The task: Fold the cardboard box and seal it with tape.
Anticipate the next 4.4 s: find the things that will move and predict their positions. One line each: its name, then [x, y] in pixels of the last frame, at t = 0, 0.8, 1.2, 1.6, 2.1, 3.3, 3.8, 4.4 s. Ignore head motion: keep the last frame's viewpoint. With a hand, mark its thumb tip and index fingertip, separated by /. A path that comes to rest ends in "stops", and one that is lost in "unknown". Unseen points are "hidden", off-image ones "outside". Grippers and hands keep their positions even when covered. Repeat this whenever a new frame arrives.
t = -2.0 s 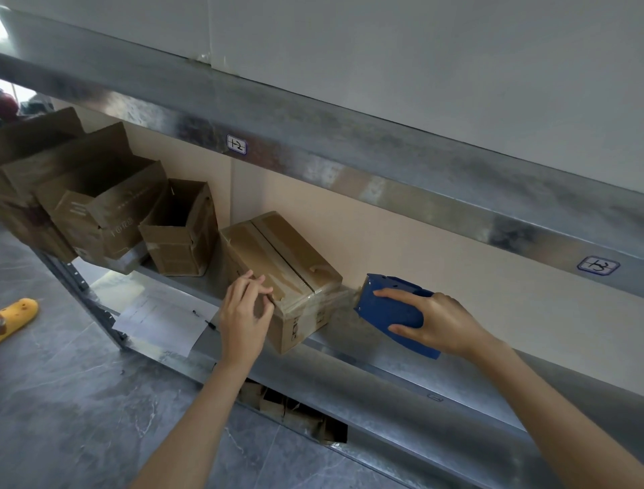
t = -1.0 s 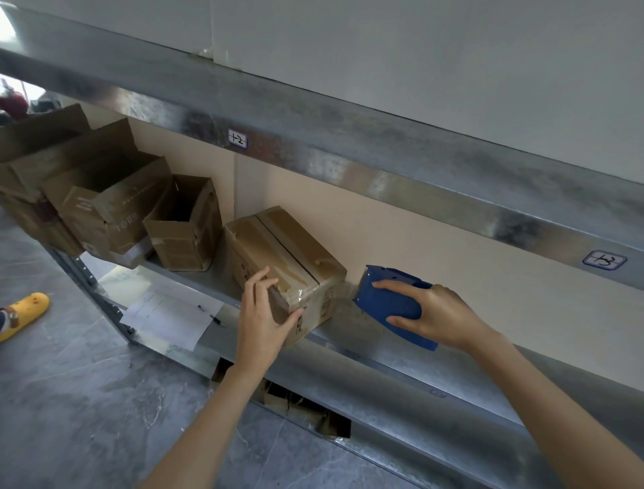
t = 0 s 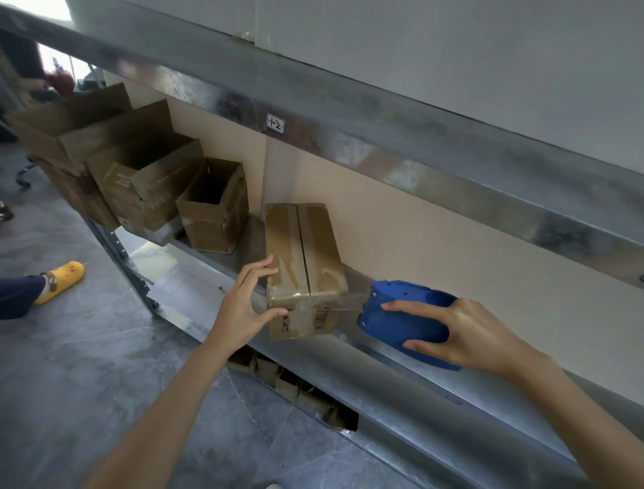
blue tape dispenser: [411, 321] [423, 312] [397, 298] [384, 282] [387, 299] [396, 296] stops
left hand: [290, 311]/[279, 268] [288, 311]/[275, 269] [287, 313]/[275, 271] [292, 310]/[279, 267] [291, 310]/[277, 267] [290, 301]/[277, 269] [304, 297]/[279, 270] [286, 283]/[280, 270]
right hand: [408, 338]/[387, 296] [415, 326]/[394, 292] [385, 308]/[372, 272] [368, 308]/[356, 272] [380, 304]/[381, 273] [328, 296]/[326, 267] [321, 291]/[324, 266] [326, 274]/[331, 249]

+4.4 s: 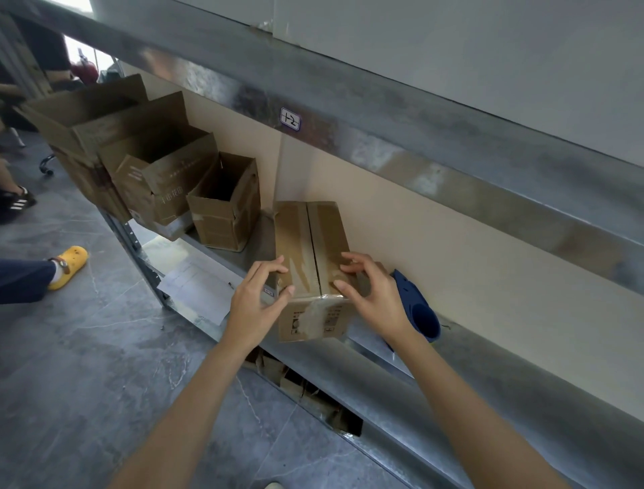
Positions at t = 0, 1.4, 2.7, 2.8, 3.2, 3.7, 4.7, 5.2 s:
taped brown cardboard box with black print: [313, 270] [313, 270] [315, 270] [315, 270] [313, 271] [314, 271] [330, 267] [310, 255]
left hand: [294, 287]/[289, 274] [282, 290]/[287, 276] [306, 305]/[288, 269] [308, 303]/[288, 269] [309, 307]/[288, 268] [306, 305]/[288, 266] [346, 297]/[333, 265] [299, 238]/[292, 211]
right hand: [337, 280]/[344, 253] [360, 282]/[350, 265] [324, 301]/[334, 275] [325, 299]/[335, 275] [324, 304]/[334, 275] [341, 304]/[335, 273] [365, 278]/[365, 265] [348, 262]/[348, 243]

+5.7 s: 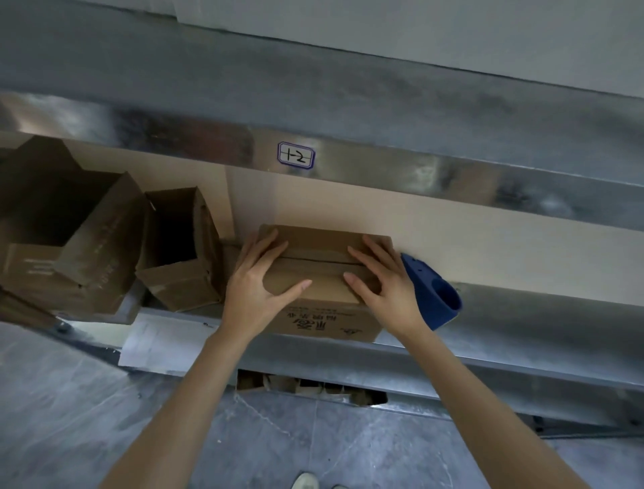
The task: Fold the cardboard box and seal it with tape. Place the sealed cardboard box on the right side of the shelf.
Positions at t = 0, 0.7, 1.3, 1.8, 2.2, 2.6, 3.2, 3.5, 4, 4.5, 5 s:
taped brown cardboard box with black print: [322, 283] [322, 284] [326, 288] [326, 279] [318, 264] [359, 233] [555, 285] [635, 325] outside [614, 316] [584, 304]
left hand: [307, 278]/[286, 244] [311, 282]/[289, 232] [300, 268]/[289, 239] [285, 304]/[263, 249] [283, 298]/[261, 242] [354, 290]/[330, 211] outside outside outside outside outside
right hand: [348, 272]/[348, 248] [343, 268]/[349, 238] [354, 270]/[357, 246] [361, 301]/[385, 254] [349, 312]/[381, 254] [434, 315]/[483, 250] outside outside outside outside outside

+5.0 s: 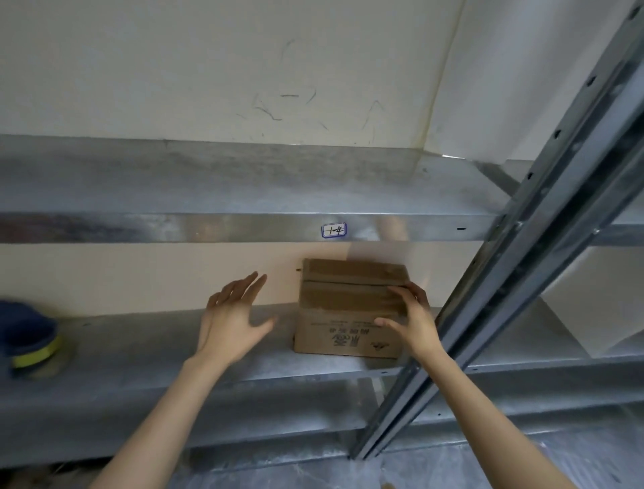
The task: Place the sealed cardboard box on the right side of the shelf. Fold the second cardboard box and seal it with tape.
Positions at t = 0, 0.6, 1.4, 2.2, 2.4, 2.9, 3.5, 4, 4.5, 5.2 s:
left hand: [273, 319]/[260, 281] [184, 318]/[166, 277] outside outside outside outside outside outside outside outside
right hand: [374, 321]/[389, 290] [297, 279]/[312, 251] outside outside outside outside outside outside outside outside

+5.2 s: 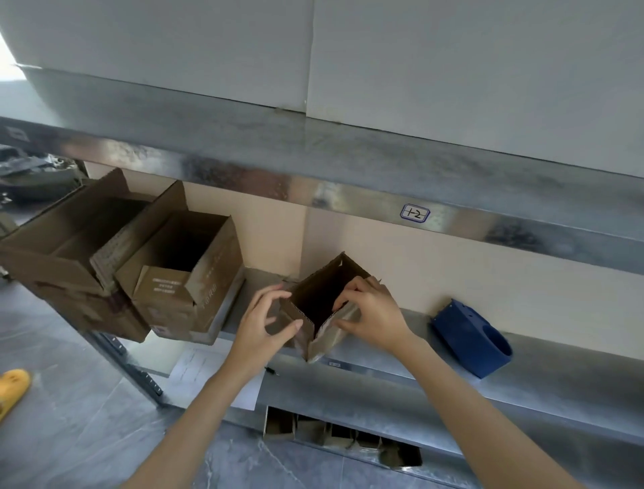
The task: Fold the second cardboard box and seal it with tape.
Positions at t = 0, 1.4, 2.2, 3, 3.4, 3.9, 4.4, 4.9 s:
blue tape dispenser: [472, 338] [472, 338] [472, 338] [472, 338] [472, 338] [464, 335] [463, 339] [462, 328]
small narrow brown cardboard box: [327, 305] [366, 319] [366, 316] [384, 314] [382, 311] [392, 311] stops
left hand: [302, 323]/[295, 296] [346, 326]/[337, 297] [339, 318]/[326, 276] [370, 312]/[363, 301] [371, 312]/[366, 296] [372, 313]/[367, 296] [371, 313]/[368, 296] [367, 317]/[365, 297]
right hand: [333, 319]/[337, 307] [390, 322]/[395, 298] [395, 317]/[408, 287] [395, 308]/[401, 302] [388, 308]/[386, 293] [457, 319]/[470, 299] [459, 342]/[467, 304] [459, 328]/[466, 287]

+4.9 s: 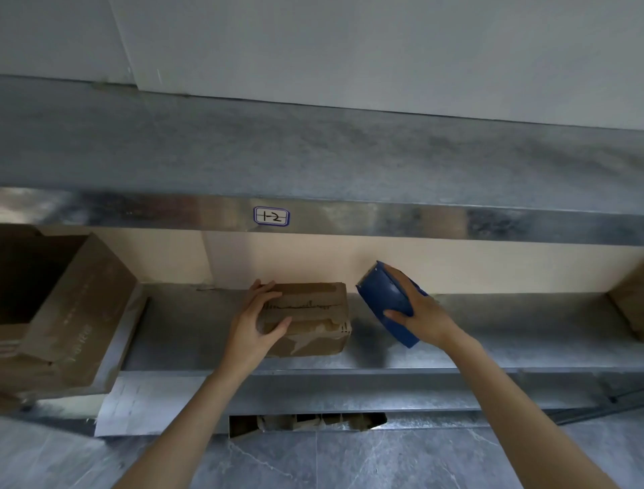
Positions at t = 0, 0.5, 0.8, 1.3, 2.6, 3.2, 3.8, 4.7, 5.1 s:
blue tape dispenser: [392, 303] [318, 299] [315, 305] [317, 305] [299, 336] [320, 319] [365, 313] [371, 306] [371, 303]
left hand: [288, 318]/[282, 297] [292, 320]/[277, 290] [283, 321]/[272, 291] [284, 321]/[274, 293] [249, 317]/[269, 302] [237, 295]/[241, 280] [243, 308]/[233, 267] [266, 323]/[246, 276] [252, 307]/[243, 283]
right hand: [386, 308]/[388, 263] [313, 303]/[301, 271] [311, 318]/[293, 280] [305, 304]/[300, 271] [296, 355]/[275, 312] [317, 331]/[291, 292] [353, 325]/[339, 285] [356, 311]/[343, 283] [354, 307]/[340, 282]

